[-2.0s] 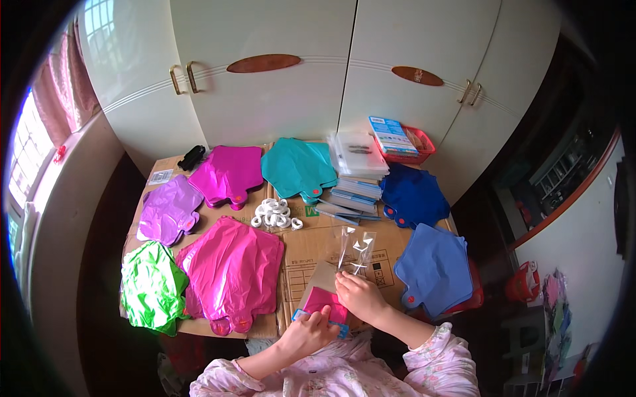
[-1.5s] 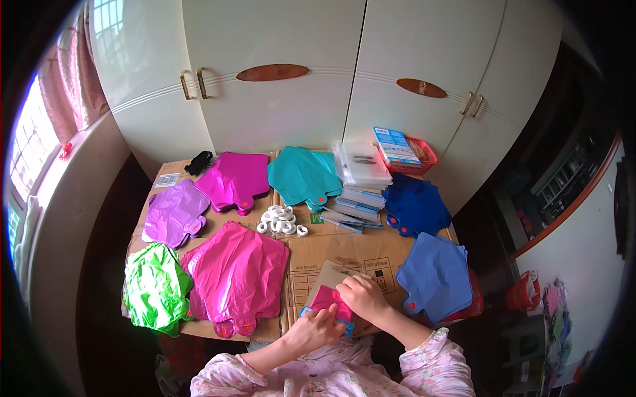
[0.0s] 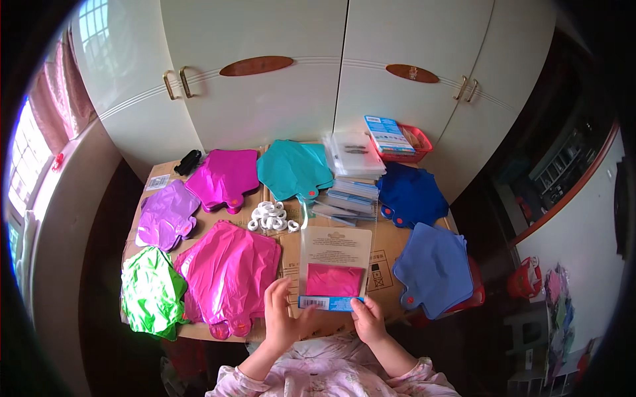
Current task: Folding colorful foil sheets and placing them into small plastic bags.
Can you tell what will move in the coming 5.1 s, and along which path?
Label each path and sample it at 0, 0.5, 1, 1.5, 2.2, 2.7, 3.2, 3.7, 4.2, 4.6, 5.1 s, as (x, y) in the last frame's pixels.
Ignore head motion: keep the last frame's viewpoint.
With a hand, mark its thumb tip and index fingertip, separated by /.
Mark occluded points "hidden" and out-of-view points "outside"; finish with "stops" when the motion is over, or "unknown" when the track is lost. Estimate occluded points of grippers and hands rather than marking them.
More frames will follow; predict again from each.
clear plastic bag with card and folded pink foil: (336, 264) (333, 266) (332, 266) (331, 267) (321, 264) (322, 261) (323, 264) (323, 304) (324, 306) (321, 305) (325, 320)
left hand: (311, 301)/(304, 288) (304, 301)/(304, 303) (311, 298)/(314, 300) (309, 299)/(312, 299) (316, 303)/(311, 294) (316, 300)/(314, 298) (311, 301)/(309, 299) (288, 329)/(290, 323) (288, 328)/(290, 323) (288, 329)/(292, 323) (288, 333)/(291, 327)
right hand: (352, 299)/(347, 300) (352, 300)/(344, 297) (354, 296)/(350, 301) (349, 297)/(346, 292) (344, 295)/(344, 297) (347, 301)/(352, 278) (333, 313)/(346, 292) (364, 291)/(361, 290) (365, 294)/(360, 289) (357, 289)/(358, 283) (366, 309)/(358, 307)

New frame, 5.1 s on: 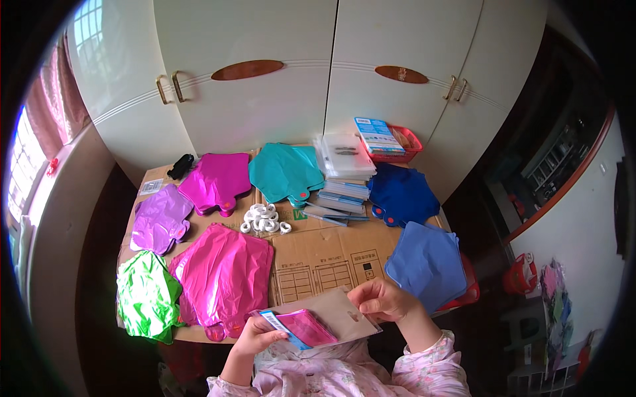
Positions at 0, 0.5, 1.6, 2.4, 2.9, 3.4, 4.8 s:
clear plastic bag with card and folded pink foil: (319, 320) (317, 300) (315, 277) (311, 270) stops
left hand: (283, 334)/(286, 327) (289, 325)/(290, 318) (304, 317)/(309, 303) (309, 305)/(312, 294) (307, 304)/(308, 295) (308, 305)/(307, 299) (309, 306)/(309, 301)
right hand: (358, 307)/(351, 305) (347, 282)/(344, 279) (342, 277)/(321, 267) (342, 206)/(345, 208) (348, 210)/(349, 210) (353, 207)/(357, 207) (339, 316)/(337, 299)

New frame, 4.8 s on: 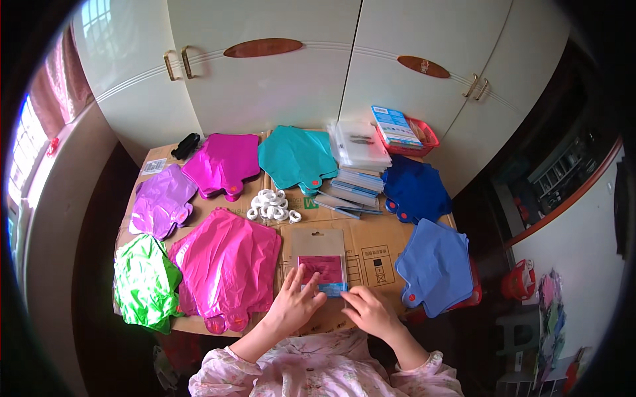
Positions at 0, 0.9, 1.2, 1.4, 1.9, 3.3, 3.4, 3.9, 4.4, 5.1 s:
clear plastic bag with card and folded pink foil: (319, 263) (317, 265) (318, 264) (317, 264) (319, 264) (318, 262) (324, 259) (345, 257) (473, 276) hidden
left hand: (315, 300)/(315, 296) (329, 313)/(331, 305) (342, 310)/(341, 307) (341, 307)/(339, 304) (314, 314)/(314, 307) (303, 292)/(290, 290) (307, 291)/(298, 289) (311, 288)/(317, 287) (288, 299)/(294, 299) (237, 360)/(235, 355)
right hand: (345, 313)/(345, 295) (349, 293)/(342, 286) (354, 294)/(343, 285) (353, 295)/(342, 286) (347, 305)/(343, 287) (343, 282)/(350, 263) (343, 285)/(354, 260) (377, 285)/(372, 285) (485, 275)/(482, 277) (480, 277)/(481, 267)

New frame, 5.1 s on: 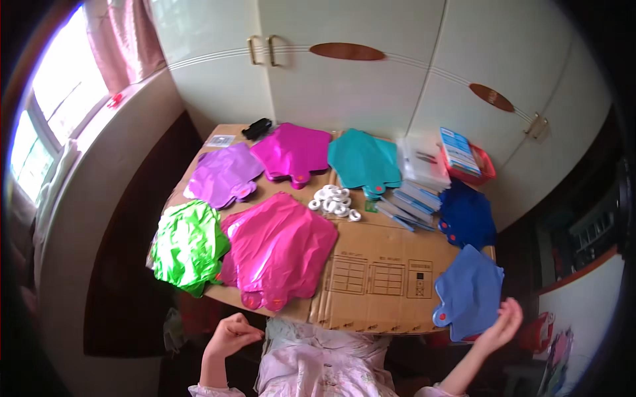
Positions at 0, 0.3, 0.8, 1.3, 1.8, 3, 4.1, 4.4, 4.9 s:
pink foil sheet: (282, 246) (282, 246) (274, 246) (282, 243) (280, 240) (398, 266) (412, 281) (426, 277) (426, 277)
left hand: (260, 337)/(260, 333) (224, 322)/(224, 321) (219, 326)/(223, 333) (190, 302)/(188, 302) (261, 277)/(256, 257) (264, 283)/(251, 254) (361, 307)/(374, 278) (419, 292)/(433, 276) (429, 293)/(439, 292)
right hand: (507, 309)/(509, 300) (298, 296)/(296, 283) (252, 287)/(256, 288) (257, 275)/(266, 273) (268, 254)/(270, 255) (355, 308)/(361, 300) (445, 292)/(447, 291) (447, 291)/(449, 293) (472, 294)/(471, 295)

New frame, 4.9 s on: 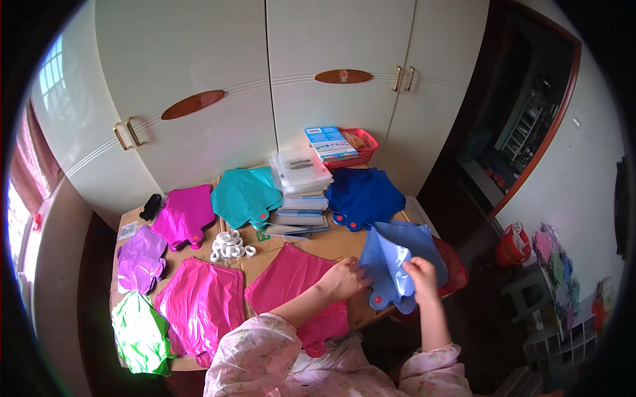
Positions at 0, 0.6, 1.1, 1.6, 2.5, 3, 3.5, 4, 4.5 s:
light blue foil sheet: (399, 258) (464, 209) (416, 143) (365, 188) (379, 186) (371, 184) (374, 181) (422, 105) (242, 185)
dark blue foil sheet: (365, 197) (365, 197) (365, 197) (365, 197) (350, 201) (338, 199) (348, 201) (388, 128) (208, 209)
left hand: (359, 284)/(369, 278) (360, 284)/(367, 277) (365, 286)/(369, 281) (364, 287)/(363, 284) (347, 227)/(351, 218) (348, 227)/(347, 225) (346, 229)/(351, 215) (348, 227)/(354, 211) (249, 238)/(248, 229)
right hand: (404, 263)/(404, 264) (490, 159)/(491, 155) (388, 161)/(388, 161) (339, 214)/(343, 214) (360, 196)/(360, 195) (349, 205)/(350, 202) (360, 193)/(361, 196) (395, 119)/(390, 113) (251, 221)/(253, 219)

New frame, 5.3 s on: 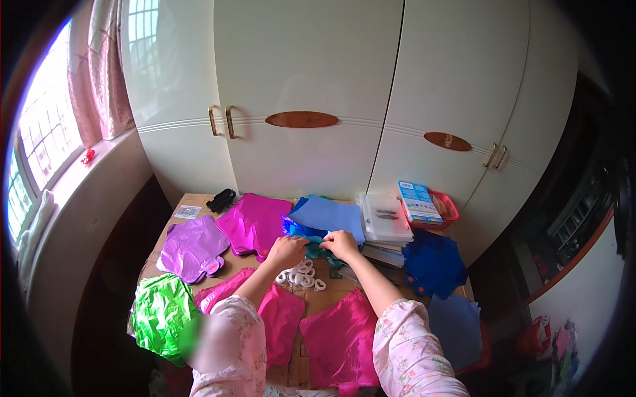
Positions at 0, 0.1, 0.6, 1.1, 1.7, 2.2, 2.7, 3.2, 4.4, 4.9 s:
light blue foil sheet: (329, 215) (330, 216) hidden hidden (261, 218) (261, 217) (261, 217) (261, 216) hidden hidden
dark blue foil sheet: (297, 226) (297, 226) (334, 163) (370, 119) (225, 228) (226, 228) (229, 217) (224, 218) hidden hidden
teal foil sheet: (315, 245) (314, 244) (354, 183) (352, 151) (283, 204) (243, 237) (234, 228) hidden (285, 225) (292, 112)
magenta foil sheet: (252, 224) (252, 224) (252, 224) (252, 224) (252, 224) (252, 224) (252, 224) (240, 244) (263, 204) (277, 143)
left hand: (304, 249)/(307, 242) (306, 253)/(308, 249) (305, 253)/(311, 250) (304, 251)/(311, 249) (238, 265)/(237, 255) (237, 263)/(238, 254) (238, 233)/(250, 238) (232, 233)/(232, 227) (249, 261)/(251, 251) (254, 259)/(261, 247)
right hand: (320, 246)/(324, 243) (321, 243)/(326, 242) (382, 179)/(383, 183) (378, 137)/(384, 134) (248, 252)/(251, 250) (250, 249)/(251, 244) (253, 238)/(255, 239) (251, 248)/(255, 249) (277, 206)/(279, 212) (291, 128)/(293, 127)

